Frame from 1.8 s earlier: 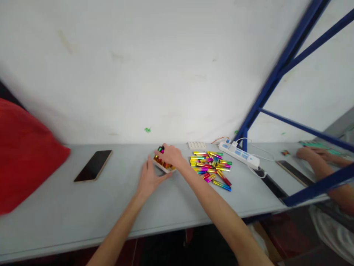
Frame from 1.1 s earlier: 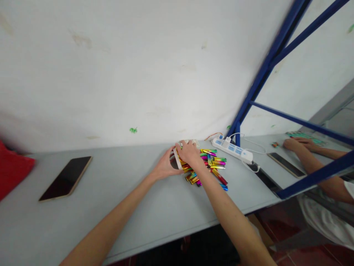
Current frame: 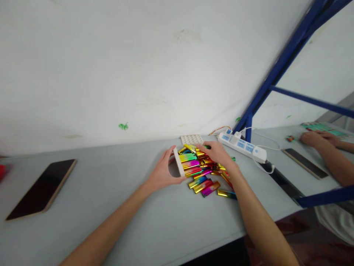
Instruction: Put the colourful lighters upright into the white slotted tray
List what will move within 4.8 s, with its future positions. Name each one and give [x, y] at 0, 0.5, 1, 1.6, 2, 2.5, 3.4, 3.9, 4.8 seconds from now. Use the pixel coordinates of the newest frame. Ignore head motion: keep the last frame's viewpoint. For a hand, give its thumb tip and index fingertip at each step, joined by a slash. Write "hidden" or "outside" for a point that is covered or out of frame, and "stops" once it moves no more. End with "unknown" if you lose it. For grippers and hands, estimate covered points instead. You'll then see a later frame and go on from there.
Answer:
right hand: [195, 144]/[202, 153] [200, 148]/[201, 152] [192, 145]/[189, 146] [190, 143]/[186, 146] [186, 148]/[183, 153] [202, 146]/[199, 148] [199, 150]/[193, 149] [198, 146]/[195, 148] [179, 157]/[173, 155]

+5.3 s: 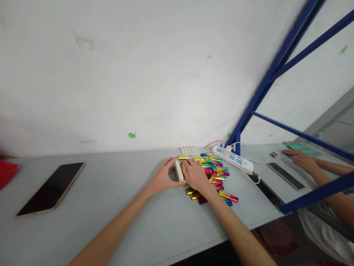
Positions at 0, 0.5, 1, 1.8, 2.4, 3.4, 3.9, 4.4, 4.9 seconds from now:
white slotted tray: [179, 171] [179, 171] [178, 169] [174, 171] [164, 162] [175, 154] stops
bunch of colourful lighters: [187, 177] [188, 174] [186, 177] [184, 185] [186, 183] [190, 184] stops
left hand: [183, 183]/[180, 157] [185, 186]/[180, 157] [181, 188]/[180, 162] [176, 190]/[175, 169] [163, 173]/[160, 161] [167, 161]/[167, 160] [169, 155]/[168, 157] [163, 158]/[163, 157] [159, 163]/[161, 163]
right hand: [182, 167]/[180, 167] [189, 164]/[184, 164] [183, 169]/[182, 170] [177, 173]/[177, 173] [178, 171]/[178, 173] [189, 162]/[187, 167] [196, 159]/[194, 164] [201, 150]/[201, 150] [206, 146]/[203, 146]

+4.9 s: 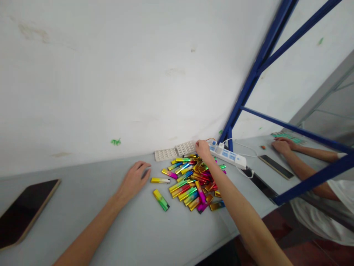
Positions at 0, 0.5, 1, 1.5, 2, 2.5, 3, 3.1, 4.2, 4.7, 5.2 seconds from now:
white slotted tray: [186, 149] [166, 163] [135, 228] [154, 203] [159, 191] [160, 191] [158, 192] [158, 193] [156, 195] [159, 186] [160, 187]
gold lighter with black top: hidden hidden [193, 156] [186, 154] [167, 154] [164, 168] [150, 172] [143, 176] [139, 178] stops
gold and silver lighter: [160, 180] [160, 180] [160, 180] [160, 180] [160, 180] [160, 180] [160, 180] [160, 180] [158, 175] [164, 167] [166, 170]
yellow and green lighter: [161, 199] [161, 199] [161, 199] [172, 194] [176, 188] stops
left hand: [150, 169]/[152, 168] [163, 180]/[153, 160] [108, 255]/[118, 221] [139, 218]/[138, 200] [148, 203]/[148, 186] [149, 205]/[148, 187] [150, 207]/[147, 187] [150, 208]/[147, 187] [142, 210]/[142, 189] [151, 200]/[149, 183] [151, 200]/[149, 182]
right hand: [198, 145]/[195, 146] [180, 155]/[177, 155] [188, 155]/[185, 153] [185, 154]/[183, 155] [167, 145]/[168, 155] [165, 162]/[170, 174] [149, 170]/[152, 177] [145, 176]/[150, 177] [164, 176]/[162, 173] [157, 161]/[159, 165] [159, 170]/[166, 178]

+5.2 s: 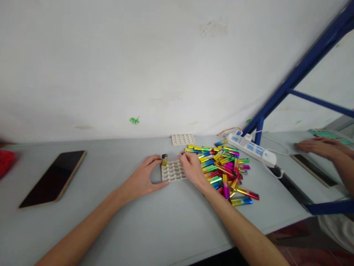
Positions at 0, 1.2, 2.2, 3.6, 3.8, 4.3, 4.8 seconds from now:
gold and silver lighter: [183, 155] [169, 165] [163, 164] stops
green and gold lighter: hidden hidden [205, 154] [183, 154] [187, 158] [180, 159] [167, 167]
right hand: [177, 154]/[184, 164] [164, 163]/[172, 171] [202, 154]/[200, 156] [177, 148]/[180, 162] [177, 151]/[185, 165] [172, 156]/[175, 165] [164, 166]/[166, 168]

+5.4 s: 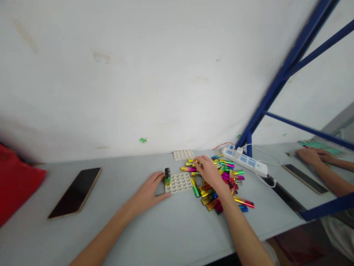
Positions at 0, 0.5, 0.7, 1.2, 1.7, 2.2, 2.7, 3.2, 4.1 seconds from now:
blue and gold lighter: hidden [198, 165] [198, 166] [193, 156] [188, 167] [189, 169] [190, 169] [186, 169] [172, 183]
right hand: [194, 162]/[191, 163] [200, 169]/[197, 165] [199, 169]/[198, 167] [193, 157]/[194, 154] [185, 160]/[185, 160] [179, 164]/[188, 176] [181, 165]/[188, 175] [179, 167]/[182, 174] [166, 188]/[169, 186]

